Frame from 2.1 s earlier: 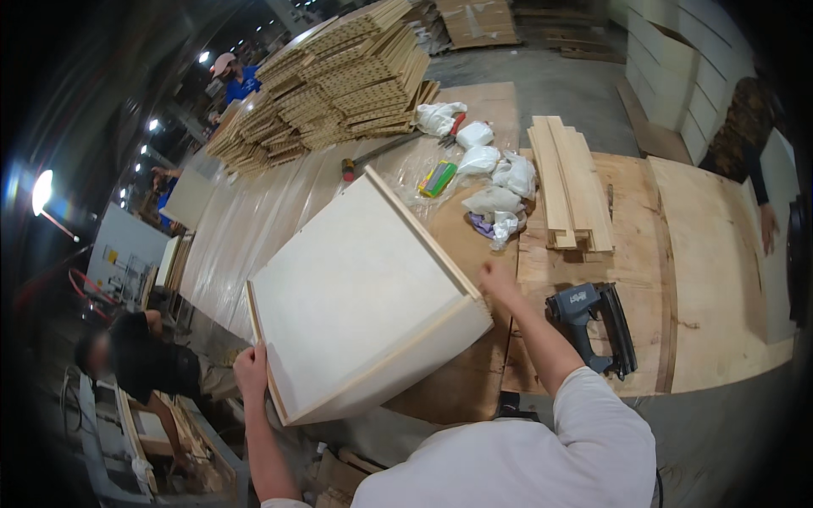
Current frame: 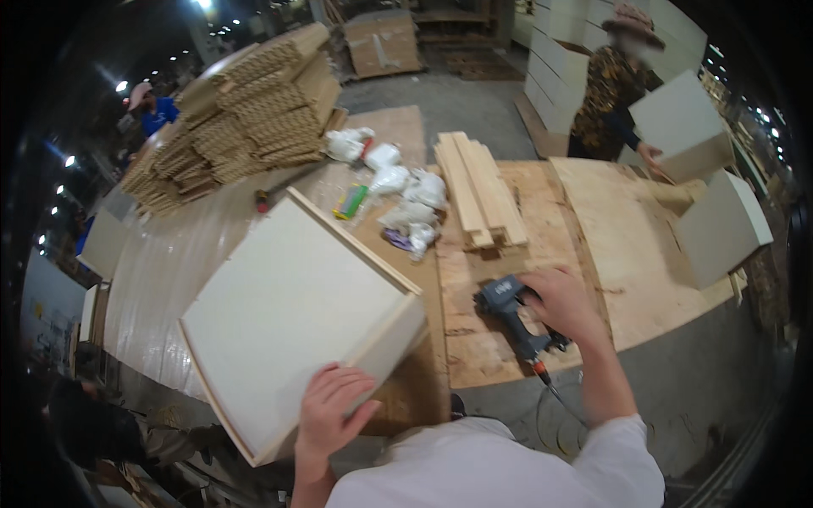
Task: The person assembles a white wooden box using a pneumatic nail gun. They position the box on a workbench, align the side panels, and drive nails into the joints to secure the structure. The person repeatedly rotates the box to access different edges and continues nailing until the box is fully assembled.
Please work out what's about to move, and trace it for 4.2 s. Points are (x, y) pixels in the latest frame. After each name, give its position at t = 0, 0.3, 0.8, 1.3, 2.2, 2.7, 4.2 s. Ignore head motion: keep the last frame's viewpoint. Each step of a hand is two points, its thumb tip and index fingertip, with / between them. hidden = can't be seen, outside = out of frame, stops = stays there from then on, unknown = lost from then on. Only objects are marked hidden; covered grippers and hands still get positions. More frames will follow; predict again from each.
white wooden drawer box: (299, 324) (297, 326) (295, 328) (295, 324) (304, 313) (320, 307) (326, 290)
small white plastic glue bag: (420, 239) (420, 239) (420, 239) (419, 238) (473, 258) (399, 318) (247, 449)
left hand: (376, 402)/(371, 386) (363, 398)/(364, 388) (356, 398)/(360, 390) (359, 396)/(364, 386) (328, 399)/(310, 382) (326, 418)/(314, 421) (273, 449)/(238, 437)
right hand: (529, 294)/(522, 272) (496, 250)/(490, 232) (465, 247)/(460, 234) (423, 236)/(429, 230) (476, 241)/(457, 235) (415, 268)/(392, 307) (246, 447)/(252, 437)

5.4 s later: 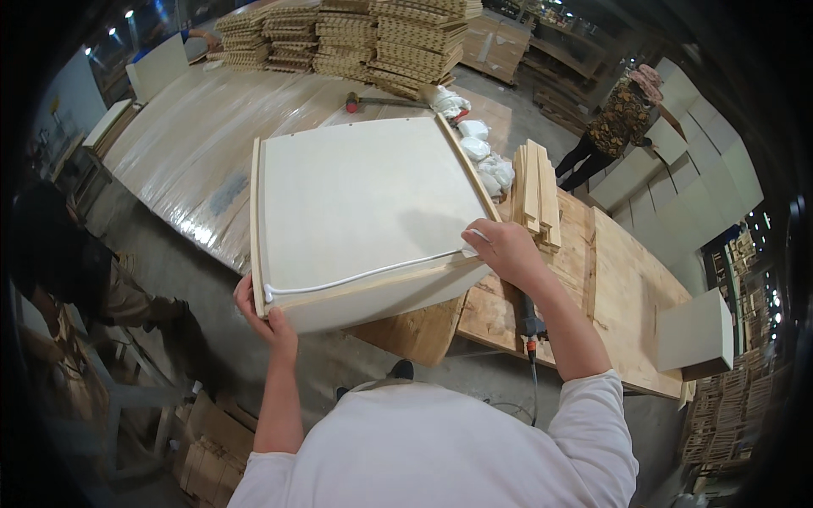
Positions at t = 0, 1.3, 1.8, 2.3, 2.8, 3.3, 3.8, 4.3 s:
white wooden drawer box: (368, 218) (358, 224) (349, 225) (363, 209) stops
small white plastic glue bag: (474, 241) (500, 196) (487, 202) stops
light wooden strip: hidden hidden (547, 189) (561, 186) (448, 69) (425, 231) (368, 240) (374, 255)
left hand: (271, 307)/(249, 275) (244, 321)/(231, 287) (232, 326)/(221, 292) (259, 304)/(233, 279) (485, 211)/(468, 176) (396, 254)/(377, 233) (387, 251)/(360, 229) (375, 267)/(355, 247)
right hand: (467, 236)/(475, 237) (491, 207)/(492, 204) (538, 195)/(548, 191) (560, 194)/(565, 187) (495, 252)/(503, 212) (463, 224)/(437, 181) (424, 252)/(413, 215) (418, 257)/(404, 238)

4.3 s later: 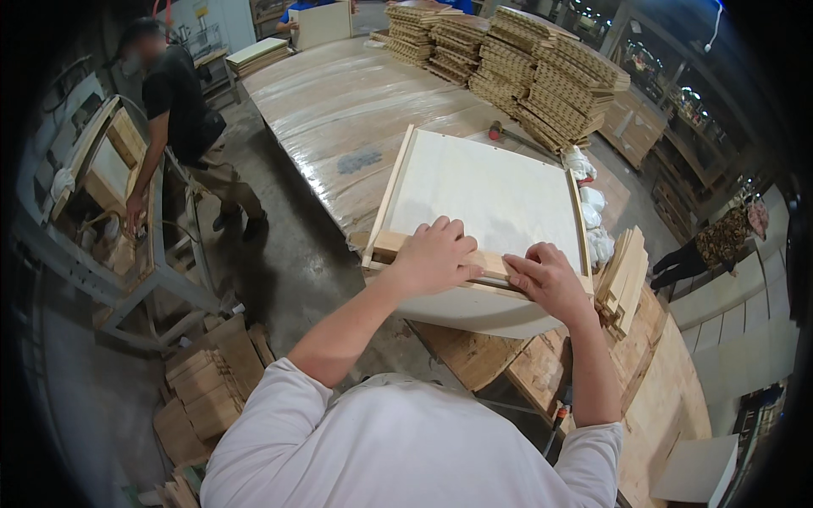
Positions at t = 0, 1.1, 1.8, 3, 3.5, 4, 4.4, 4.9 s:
white wooden drawer box: (483, 222) (464, 233) (468, 232) (474, 227) (471, 219) (472, 218) (483, 218) (506, 234)
gray pneumatic nail gun: (567, 381) (567, 381) (567, 381) (581, 374) (522, 366) (521, 367) (572, 384) (589, 364)
light wooden strip: (480, 263) (438, 285) (441, 277) (455, 260) (456, 265) (458, 266) (484, 262) (529, 275)
left hand: (477, 273)/(466, 250) (411, 308)/(426, 263) (415, 283)/(417, 253) (478, 258)/(471, 266) (473, 256)/(464, 265) (474, 256)/(464, 266) (522, 257)/(509, 258) (559, 290)/(572, 277)
right hand: (515, 280)/(511, 260) (464, 331)/(476, 292) (513, 272)/(539, 235) (562, 393)/(558, 390) (512, 391)/(506, 391) (514, 390)/(507, 385) (554, 405)/(548, 404) (567, 370)/(562, 372)

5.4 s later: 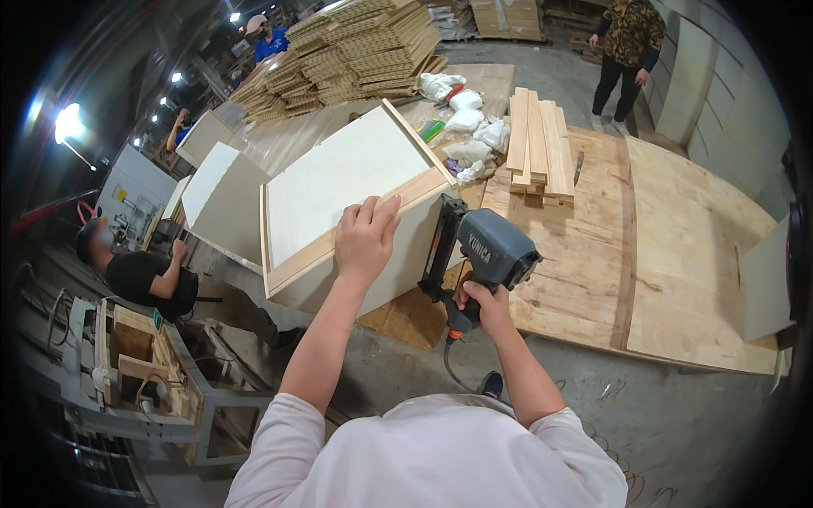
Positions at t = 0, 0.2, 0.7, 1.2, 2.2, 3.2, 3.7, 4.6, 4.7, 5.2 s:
white wooden drawer box: (356, 206) (355, 204) (363, 204) (365, 201) (367, 198) (361, 199) (357, 205) (322, 239) (323, 233) (343, 222)
gray pneumatic nail gun: (479, 263) (480, 261) (481, 244) (446, 262) (418, 276) (380, 311) (412, 329) (423, 359) (439, 367) (540, 272)
light wooden strip: (356, 230) (359, 228) (369, 212) (365, 209) (357, 201) (339, 226) stops
left hand: (394, 221)/(398, 199) (394, 220)/(397, 200) (395, 208)/(391, 189) (354, 243)/(352, 223) (342, 256)/(335, 235) (332, 285)/(316, 244) (313, 260)/(299, 241) (352, 282)/(352, 276) (344, 279)/(347, 278) (276, 261)/(260, 251)
right hand: (464, 282)/(466, 282) (464, 281)/(466, 282) (473, 262)/(470, 268) (442, 280)/(441, 283) (421, 297)/(417, 299) (383, 337)/(385, 337) (405, 360)/(408, 356) (412, 364)/(416, 360) (424, 372)/(430, 363) (526, 295)/(560, 260)

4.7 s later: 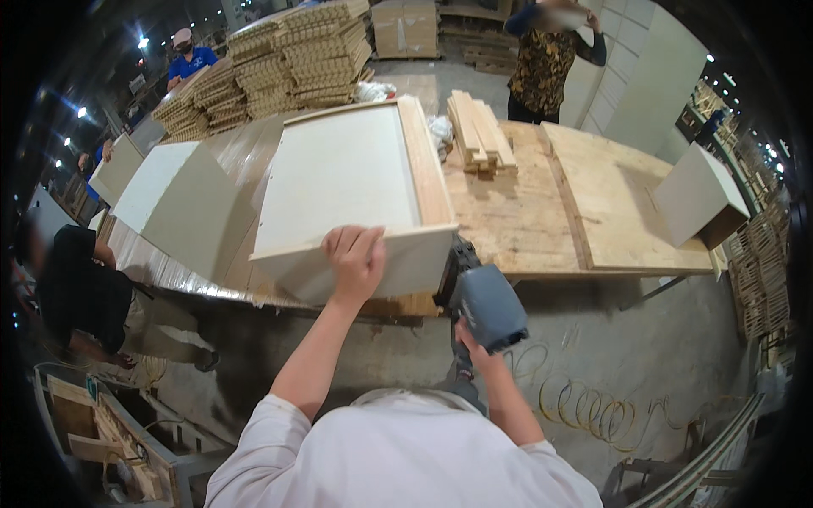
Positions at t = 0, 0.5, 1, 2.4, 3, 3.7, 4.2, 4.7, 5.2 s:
white wooden drawer box: (353, 190) (333, 203) (318, 224) (503, 159) (662, 195) (631, 164) (607, 106) stops
white wooden drawer box: (178, 206) (178, 206) (178, 206) (178, 206) (178, 206) (178, 206) (178, 206) (207, 194) (275, 159)
gray pneumatic nail gun: (480, 305) (519, 218) (512, 219) hidden (518, 226) (518, 226) (518, 226) (518, 226) (511, 223)
left hand: (372, 241)/(376, 238) (263, 252)/(235, 248) (261, 294)/(232, 283) (344, 158)/(329, 131) (627, 124)/(617, 122) (350, 153)/(350, 157) (192, 250)/(182, 263) (253, 216)/(250, 229) (301, 217)/(290, 214)
right hand: (458, 324)/(462, 313) (514, 238)/(529, 208) (502, 232)/(504, 207) (560, 216)/(553, 209) (641, 291)/(636, 286) (659, 246)/(665, 247) (570, 156)/(573, 142) (536, 188)/(536, 179) (500, 239)/(509, 210)

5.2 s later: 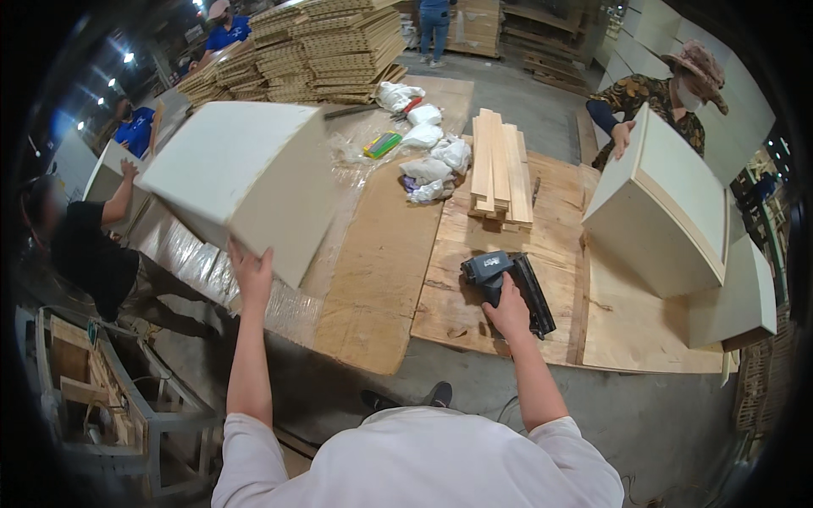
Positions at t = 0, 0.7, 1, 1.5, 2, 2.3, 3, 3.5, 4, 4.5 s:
white wooden drawer box: (248, 184) (309, 241) (293, 247) (290, 250) (293, 251) (293, 252) (286, 253) (277, 258) (270, 262) (247, 262)
gray pneumatic nail gun: (506, 288) (511, 288) (539, 269) (442, 248) (435, 251) (426, 253) (329, 283) (325, 290) (265, 316) (187, 359)
left hand: (270, 245)/(262, 238) (331, 354)/(323, 338) (289, 362)/(284, 346) (297, 358)/(292, 341) (301, 355)/(294, 337) (301, 356)/(294, 337) (302, 356)/(296, 340) (300, 354)/(296, 344) stops
right hand: (488, 303)/(508, 271) (497, 300)/(514, 267) (538, 280)/(537, 255) (424, 220)/(449, 205) (408, 223)/(436, 210) (399, 225)/(428, 213) (302, 283)/(341, 248) (302, 294)/(339, 260) (256, 330)/(276, 292) (181, 364)/(206, 349)

